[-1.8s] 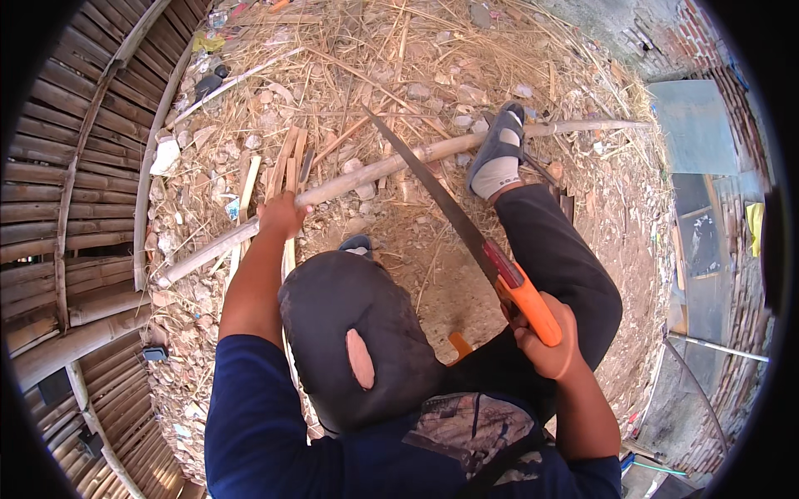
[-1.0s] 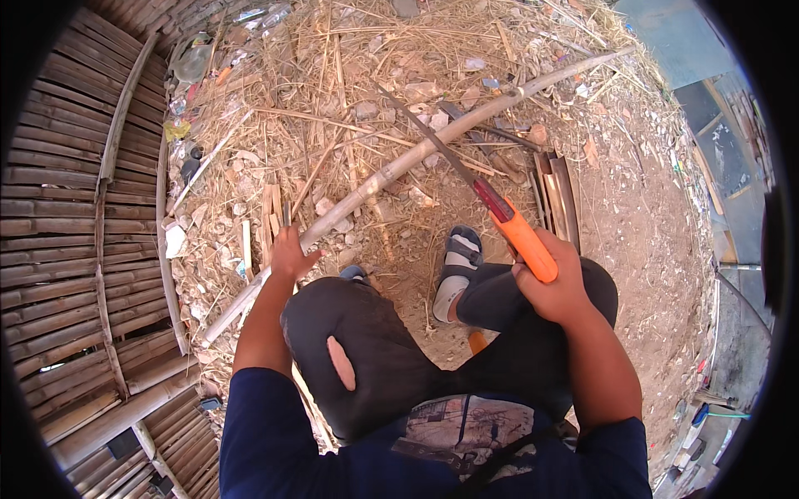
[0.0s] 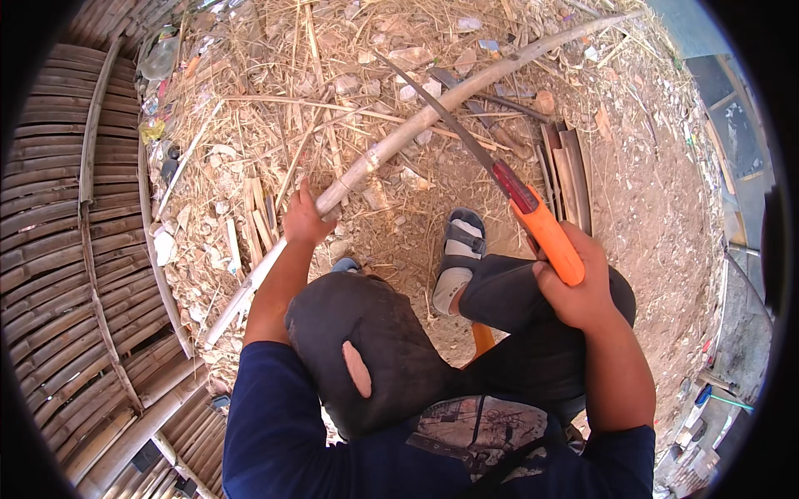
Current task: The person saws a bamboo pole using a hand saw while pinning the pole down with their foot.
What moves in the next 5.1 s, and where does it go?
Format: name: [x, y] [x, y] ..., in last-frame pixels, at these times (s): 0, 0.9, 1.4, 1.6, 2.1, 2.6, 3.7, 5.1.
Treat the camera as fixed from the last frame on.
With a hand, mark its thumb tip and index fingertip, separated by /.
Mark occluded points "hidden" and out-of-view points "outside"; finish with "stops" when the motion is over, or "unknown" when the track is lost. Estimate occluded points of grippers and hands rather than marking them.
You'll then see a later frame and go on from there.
hand saw with orange handle: [491, 165] [489, 168] [487, 170] [488, 170] [488, 169] [487, 173] [408, 287] [401, 274]
long bamboo pole: [399, 137] [399, 143] [404, 147] [409, 152] [411, 155] [398, 166] [373, 188] [351, 206]
left hand: [336, 217]/[302, 178] [340, 227]/[303, 187] [342, 237]/[310, 191] [350, 239]/[322, 192] [353, 234]/[328, 190] [331, 253]/[296, 231] [310, 263]/[294, 256] [298, 270]/[293, 262]
right hand: [537, 267]/[541, 251] [538, 269]/[542, 250] [537, 270]/[542, 252] [539, 269]/[540, 249] [540, 267]/[544, 252] [541, 272]/[544, 257] [466, 363]/[473, 363] [453, 353]/[454, 344]

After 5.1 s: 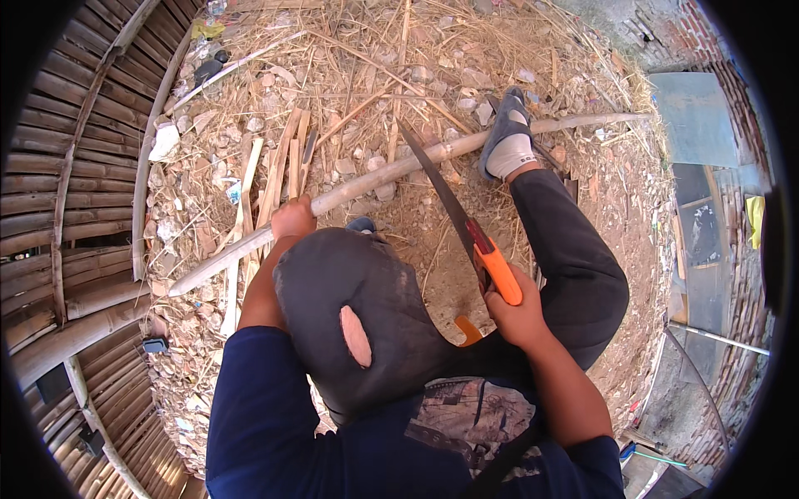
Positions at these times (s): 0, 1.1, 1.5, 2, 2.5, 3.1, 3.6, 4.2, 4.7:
hand saw with orange handle: [463, 225] [474, 223] [504, 228] [475, 252] [503, 240] [487, 231] [467, 222] [457, 217] [462, 227]
right hand: [494, 304]/[494, 297] [516, 302]/[504, 288] [537, 315]/[538, 310] [520, 330]/[521, 326] [547, 331]/[548, 327] [538, 327]/[541, 318] [509, 304]/[513, 301] [498, 293]/[498, 288] [502, 299]/[501, 298]

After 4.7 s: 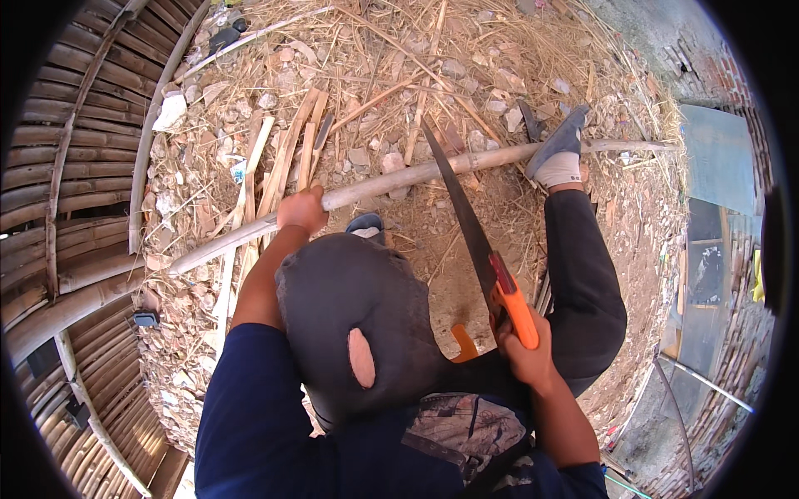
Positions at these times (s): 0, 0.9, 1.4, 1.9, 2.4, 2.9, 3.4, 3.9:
hand saw with orange handle: [477, 243] [482, 225] [498, 239] [545, 264] [504, 253] [496, 260] [497, 259] [484, 240]
right hand: [505, 325]/[505, 324] [503, 307]/[499, 302] [518, 324]/[521, 323] [557, 382]/[559, 372] [530, 353]/[530, 344] [533, 354]/[534, 349] [532, 347]/[530, 340] [518, 334]/[516, 328]

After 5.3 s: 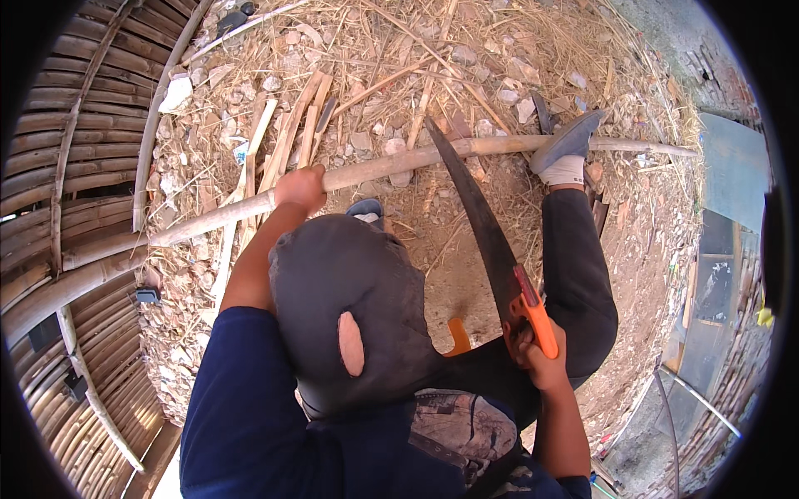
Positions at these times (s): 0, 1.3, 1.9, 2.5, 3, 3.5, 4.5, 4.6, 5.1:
hand saw with orange handle: [494, 247] [458, 188] [471, 192] [518, 240] [476, 242] [464, 230] [472, 238] [472, 235] [447, 203]
right hand: [522, 340]/[517, 330] [491, 280]/[491, 277] [500, 287]/[499, 280] [531, 358]/[535, 348] [502, 344]/[503, 338] [489, 330]/[491, 326] [495, 324]/[497, 324] [497, 323]/[498, 323] [476, 287]/[472, 278]

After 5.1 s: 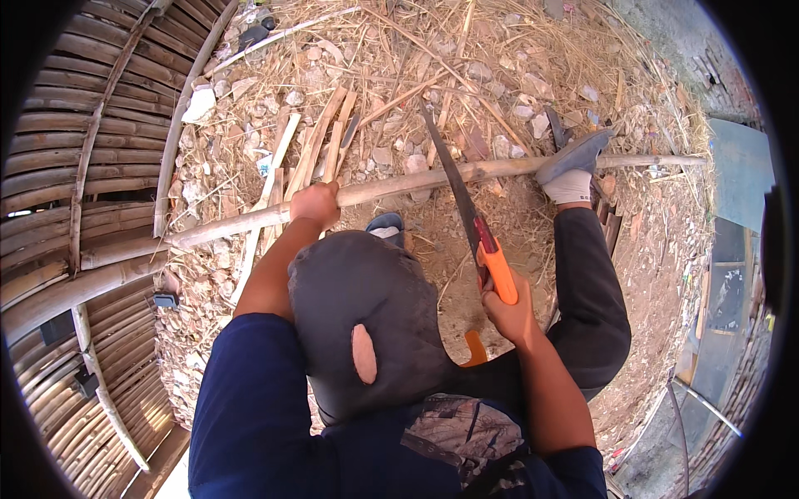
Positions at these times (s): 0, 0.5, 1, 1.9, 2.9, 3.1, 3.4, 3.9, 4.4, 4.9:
hand saw with orange handle: [468, 212] [491, 243] [488, 244] [494, 238] [482, 232] [483, 234] [497, 245] [470, 225] [485, 251] [477, 212]
left hand: [332, 208]/[331, 194] [329, 204]/[331, 189] [330, 203]/[333, 188] [335, 190]/[339, 177] [334, 190]/[336, 179] [339, 193]/[340, 182] [340, 189]/[341, 178] [337, 186]/[335, 177] [335, 190]/[334, 179] [337, 194]/[337, 183]
right hand: [496, 295]/[492, 286] [521, 331]/[523, 328] [514, 341]/[518, 331] [522, 341]/[526, 334] [512, 328]/[511, 323] [507, 327]/[505, 324] [519, 346]/[519, 343] [490, 315]/[492, 315] [515, 342]/[515, 342] [508, 301]/[510, 294]

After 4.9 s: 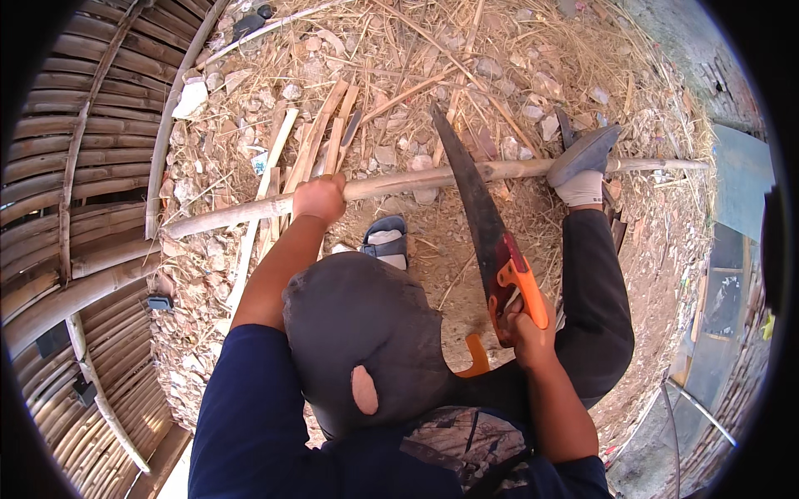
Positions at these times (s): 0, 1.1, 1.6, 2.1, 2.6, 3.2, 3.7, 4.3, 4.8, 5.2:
hand saw with orange handle: [486, 225] [486, 229] [557, 243] [541, 272] [506, 273] [506, 287] [502, 276] [507, 270] [505, 241] [511, 278]
long bamboo pole: [417, 180] [411, 182] [424, 175] stops
right hand: [515, 317]/[517, 310] [522, 317]/[520, 311] [555, 392]/[561, 380] [544, 392]/[551, 383] [525, 373]/[529, 367] [524, 390]/[529, 384] [518, 378]/[522, 372] [527, 369]/[530, 369] [526, 342]/[529, 337] [533, 378]/[536, 372]

